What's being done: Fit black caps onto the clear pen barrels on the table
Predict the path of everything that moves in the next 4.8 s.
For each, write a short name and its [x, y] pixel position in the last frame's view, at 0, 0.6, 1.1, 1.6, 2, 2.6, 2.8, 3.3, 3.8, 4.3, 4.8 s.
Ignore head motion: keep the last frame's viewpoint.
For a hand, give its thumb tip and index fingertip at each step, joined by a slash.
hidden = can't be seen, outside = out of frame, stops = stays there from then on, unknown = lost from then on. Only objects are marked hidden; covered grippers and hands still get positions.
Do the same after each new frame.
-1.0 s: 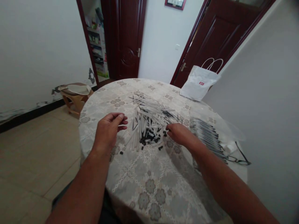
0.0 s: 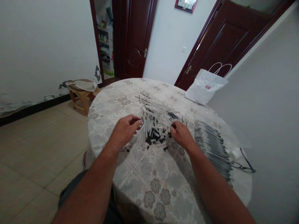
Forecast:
clear pen barrel: hidden [145, 122] [141, 120] [142, 121] [142, 122] [139, 120] [141, 121] [142, 121] [157, 132] [144, 121] [146, 123]
thin black ink refill: hidden [175, 130] [174, 126] [175, 127] [173, 130] [161, 132] [160, 132] [159, 132] hidden hidden hidden
left hand: [143, 122]/[143, 122] [147, 118]/[147, 122] [147, 121]/[143, 118] [146, 119]/[145, 121] [146, 119]/[144, 121] [140, 117]/[139, 119] [142, 118]/[141, 120] [147, 119]/[144, 121] [162, 130]/[160, 132] [146, 118]/[145, 121] [152, 122]/[148, 123]
right hand: [172, 127]/[171, 128] [176, 133]/[174, 132] [177, 133]/[176, 129] [178, 132]/[179, 132] [178, 135]/[179, 136] [171, 141]/[171, 142] [170, 141]/[170, 142] [168, 140]/[168, 141] [170, 133]/[168, 136] [171, 144]/[167, 143] [168, 143]/[167, 144]

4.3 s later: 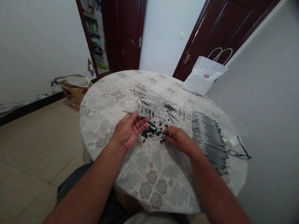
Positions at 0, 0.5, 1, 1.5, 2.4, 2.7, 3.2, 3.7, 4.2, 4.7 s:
clear pen barrel: [137, 114] [139, 117] [146, 121] [147, 122] stops
left hand: [138, 112]/[138, 115] [145, 116]/[142, 117] [153, 122]/[149, 121] [155, 124]/[151, 123] [154, 123]/[150, 122] [154, 124]/[151, 123] [156, 125]/[152, 125] stops
right hand: [167, 137]/[163, 136] [164, 136]/[163, 137] [162, 127]/[161, 125] [159, 130]/[160, 126] [158, 129]/[162, 127] [159, 129]/[161, 128] [161, 129]/[160, 133] [162, 129]/[161, 136] [163, 129]/[161, 138] [163, 130]/[161, 134]

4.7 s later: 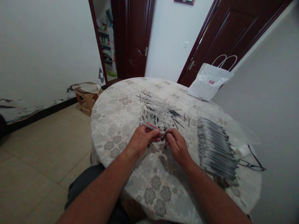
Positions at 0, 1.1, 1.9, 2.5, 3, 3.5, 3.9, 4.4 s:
clear pen barrel: [153, 128] [173, 119] [169, 125] [162, 126] [162, 126] [154, 127] stops
left hand: [161, 130]/[158, 130] [160, 144]/[163, 144] [156, 132]/[157, 131] [147, 123]/[149, 122] [147, 123]/[147, 122] [144, 119]/[144, 117] [145, 118]/[145, 117] [151, 121]/[150, 118]
right hand: [167, 134]/[165, 139] [182, 127]/[181, 126] [184, 129]/[184, 127] [179, 131]/[177, 129] [178, 131]/[177, 129] [165, 138]/[164, 134] [162, 139]/[159, 136] [159, 136]/[158, 137]

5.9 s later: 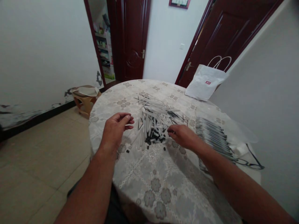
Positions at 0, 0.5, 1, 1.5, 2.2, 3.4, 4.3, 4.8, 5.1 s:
clear pen barrel: hidden hidden hidden hidden [155, 129] [140, 122] [132, 120] [136, 122] [136, 122]
thin black ink refill: hidden hidden hidden hidden hidden [175, 126] [156, 132] stops
left hand: [131, 116]/[131, 115] [127, 115]/[127, 115] [127, 119]/[128, 117] [137, 131]/[139, 127] [146, 131]/[148, 127] [141, 120]/[138, 121] [135, 117]/[134, 119] [139, 119]/[138, 121] [139, 118]/[138, 121]
right hand: [169, 134]/[168, 134] [137, 138]/[138, 139] [142, 141]/[139, 140] [146, 136]/[143, 134] [156, 131]/[159, 128] [179, 133]/[180, 133] [164, 138]/[166, 141] stops

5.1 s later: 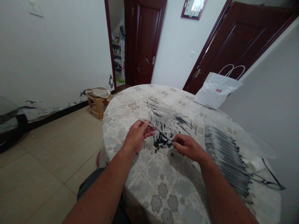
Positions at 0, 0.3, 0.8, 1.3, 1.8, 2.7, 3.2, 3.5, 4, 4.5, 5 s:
clear pen barrel: [148, 124] [148, 124] [157, 130] [149, 124] [152, 128] [155, 129] [156, 130] stops
left hand: [150, 121]/[149, 124] [151, 121]/[150, 124] [164, 133]/[162, 132] [153, 124]/[153, 125] [158, 129]/[158, 127] [162, 131]/[162, 129] [165, 133]/[164, 131] [164, 134]/[164, 132] [165, 135]/[165, 133] stops
right hand: [173, 144]/[176, 147] [173, 144]/[177, 147] [169, 138]/[170, 138] [175, 153]/[175, 153] [171, 136]/[171, 134] [169, 136]/[170, 134] [171, 134]/[169, 140] [170, 137]/[170, 135] [169, 139]/[169, 137] [169, 139]/[169, 141] [171, 137]/[171, 146]

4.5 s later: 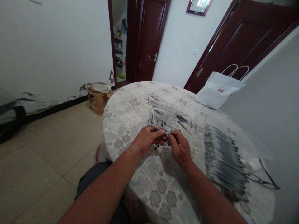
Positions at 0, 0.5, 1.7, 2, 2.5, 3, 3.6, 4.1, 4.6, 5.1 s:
clear pen barrel: [157, 128] [158, 129] [185, 126] [185, 127] [184, 127] [177, 129] [175, 132] [166, 132] [167, 132] [193, 129]
left hand: [167, 132]/[166, 131] [168, 132]/[166, 132] [173, 150]/[175, 148] [173, 152]/[173, 152] [173, 152]/[173, 152] [163, 124]/[164, 125] [165, 125]/[166, 126] [161, 121]/[159, 119] [163, 122]/[161, 121] [168, 129]/[166, 129]
right hand: [170, 137]/[169, 138] [172, 134]/[171, 144] [191, 135]/[191, 136] [191, 135]/[190, 136] [191, 135]/[190, 135] [193, 138]/[189, 136] [188, 140]/[185, 138] [174, 146]/[169, 139] [175, 141]/[172, 142] [197, 138]/[194, 138]

